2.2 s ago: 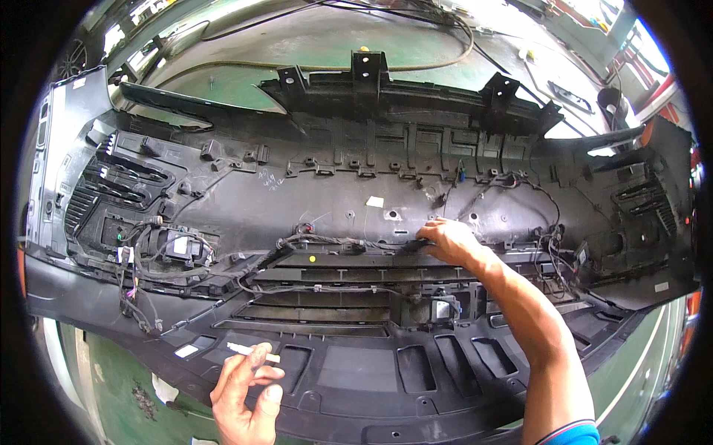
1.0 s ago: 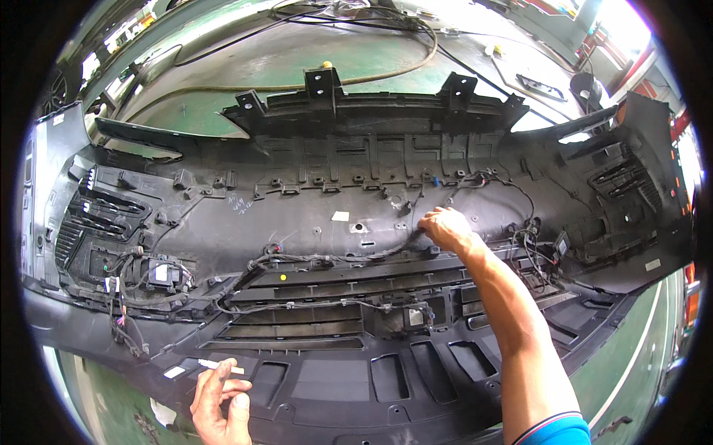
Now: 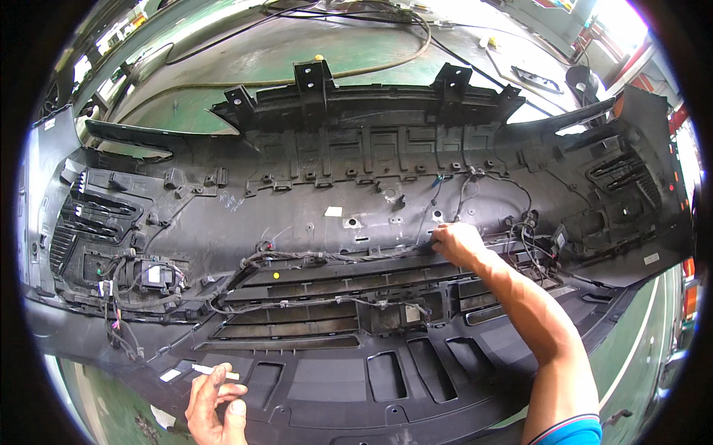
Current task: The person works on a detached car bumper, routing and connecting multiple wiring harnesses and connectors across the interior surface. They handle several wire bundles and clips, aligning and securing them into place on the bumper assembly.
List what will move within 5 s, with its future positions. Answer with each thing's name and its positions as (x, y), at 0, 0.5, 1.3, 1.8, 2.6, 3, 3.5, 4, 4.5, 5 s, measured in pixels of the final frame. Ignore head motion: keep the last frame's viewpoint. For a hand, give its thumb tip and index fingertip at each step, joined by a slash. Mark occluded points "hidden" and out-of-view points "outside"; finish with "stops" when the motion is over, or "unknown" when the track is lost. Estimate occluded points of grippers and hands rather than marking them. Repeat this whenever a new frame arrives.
black wiring harness: (329, 257) (325, 260) (329, 256) (328, 256) (327, 255) (327, 256) (331, 257) (343, 257) (334, 257) (336, 256)
right hand: (435, 248)/(438, 240) (431, 248)/(431, 238) (431, 218)/(433, 212) (422, 202)/(426, 198) (431, 202)/(426, 189) (434, 202)/(430, 191) (449, 204)/(447, 199) (482, 207)/(475, 202) (471, 215)/(467, 213) (484, 240)/(479, 234)

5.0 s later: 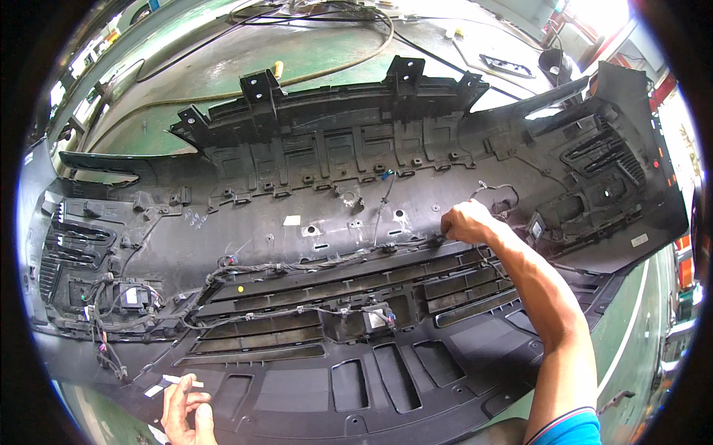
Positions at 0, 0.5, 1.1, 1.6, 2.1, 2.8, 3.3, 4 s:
white cigarette: (183, 380) (182, 380) (192, 384) hidden hidden hidden (134, 428) (112, 409)
black wiring harness: (295, 266) (295, 267) (289, 267) (258, 278) (258, 278) (258, 278) (236, 289) (236, 297)
right hand: (452, 236)/(446, 231) (446, 238)/(444, 230) (443, 239)/(440, 230) outside outside outside (136, 437)/(145, 436) (118, 404)/(122, 408)

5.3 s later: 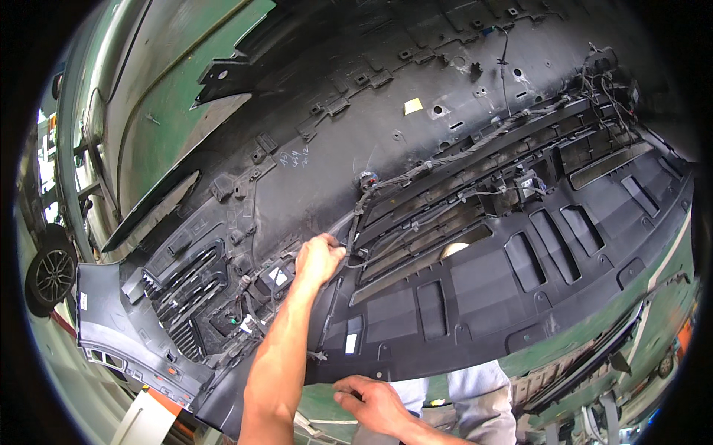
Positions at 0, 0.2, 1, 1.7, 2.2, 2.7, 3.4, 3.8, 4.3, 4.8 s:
black wiring harness: (359, 211) (357, 210) (358, 214) (361, 214) (363, 212) (343, 248) (352, 309) (364, 338) (390, 290) (316, 192)
left hand: (341, 252)/(333, 244) (346, 262)/(339, 254) (341, 256)/(346, 255) (331, 303)/(316, 287) (267, 317)/(261, 314) (270, 332)/(267, 323) (317, 363)/(306, 349) (337, 373)/(333, 354) (305, 369)/(301, 352) (356, 306)/(347, 285)
right hand: (337, 397)/(337, 387) (339, 394)/(338, 387) (342, 391)/(343, 381) (344, 387)/(346, 378) (349, 385)/(351, 377) (361, 382)/(361, 374) (371, 364)/(369, 348) (351, 375)/(329, 354) (380, 369)/(374, 353) (335, 341)/(324, 318)

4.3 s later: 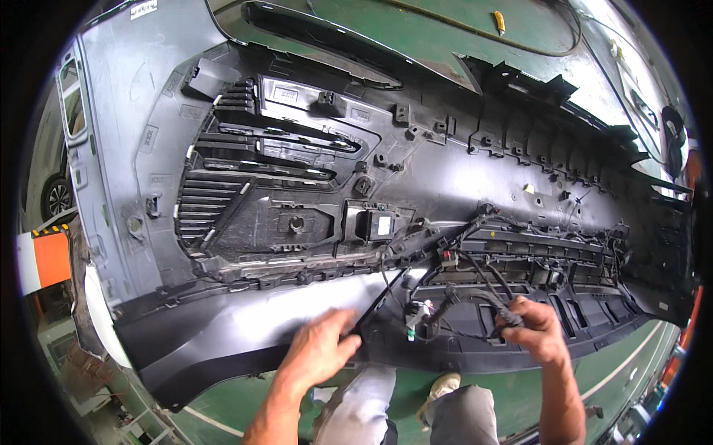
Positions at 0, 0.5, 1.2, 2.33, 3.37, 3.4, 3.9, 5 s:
black wiring harness: (474, 294) (497, 207) (529, 248) (440, 228) (413, 239) (414, 239) (418, 249) (419, 240)
left hand: (358, 340)/(355, 318) (411, 301)/(411, 278) (398, 329)/(393, 306) (292, 271)/(297, 279) (255, 299)/(248, 302) (254, 299)/(247, 301) (299, 303)/(285, 293) (346, 293)/(354, 277)
right hand: (503, 339)/(504, 323) (537, 282)/(532, 263) (549, 232)/(545, 219) (459, 212)/(452, 178) (408, 289)/(407, 273) (405, 290)/(404, 276) (374, 295)/(371, 294) (378, 293)/(373, 277)

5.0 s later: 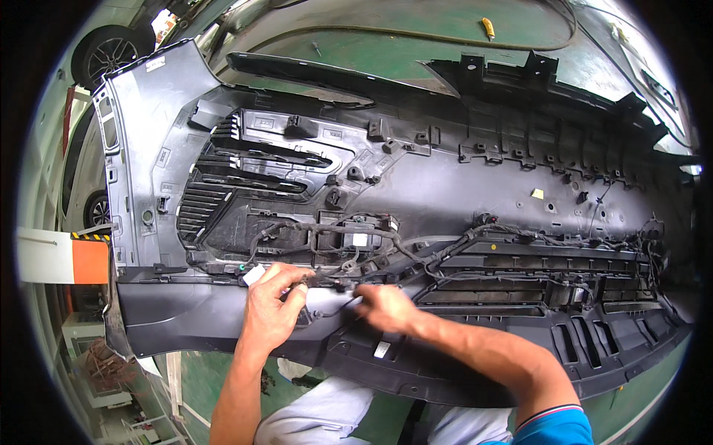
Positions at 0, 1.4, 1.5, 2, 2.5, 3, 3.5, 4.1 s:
black wiring harness: (396, 250) (364, 271) (359, 274) (359, 265) (172, 417) (316, 366) (326, 284) (382, 221)
silver-faced parking sensor: hidden (479, 377) (493, 374) (452, 384) hidden (101, 268) (166, 335) (145, 329)
left hand: (301, 291)/(310, 276) (251, 289)/(253, 277) (237, 287)/(229, 274) (246, 265)/(242, 256) (289, 314)/(287, 281) (139, 293)/(126, 261) (182, 335)/(175, 314) (154, 317)/(153, 309)
right hand: (359, 307)/(359, 293) (478, 369)/(452, 368) (506, 363)/(478, 363) (621, 377)/(572, 278) unknown

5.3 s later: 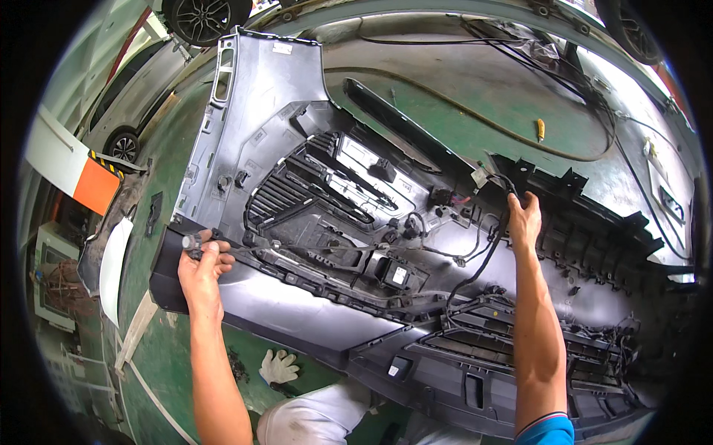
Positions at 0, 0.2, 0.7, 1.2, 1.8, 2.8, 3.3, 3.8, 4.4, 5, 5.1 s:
black wiring harness: (485, 256) (481, 260) (442, 255) (430, 270) (427, 254) (429, 254) (447, 252) (445, 251) (450, 251) (443, 251) (444, 251)
silver-faced parking sensor: (194, 244) (215, 254) (243, 293) (258, 341) (301, 347) (320, 347) (345, 348) hidden hidden hidden hidden
black parking sensor: (411, 227) (411, 227) (411, 227) (423, 241) (347, 251) (363, 244) (343, 249) stops
left hand: (212, 242)/(210, 233) (232, 256)/(226, 244) (262, 289)/(256, 275) (276, 326)/(266, 313) (311, 334)/(305, 318) (327, 338)/(323, 319) (337, 350)/(337, 325) (256, 380)/(260, 365) (297, 340)/(300, 338) (309, 356)/(308, 353) (309, 358)/(308, 354)
right hand: (512, 195)/(521, 193) (500, 197)/(505, 184) (411, 202)/(430, 219) (411, 232)/(411, 231) (359, 261)/(355, 241) (363, 248)/(364, 235) (355, 250)/(358, 246) (347, 247)/(358, 245) stops

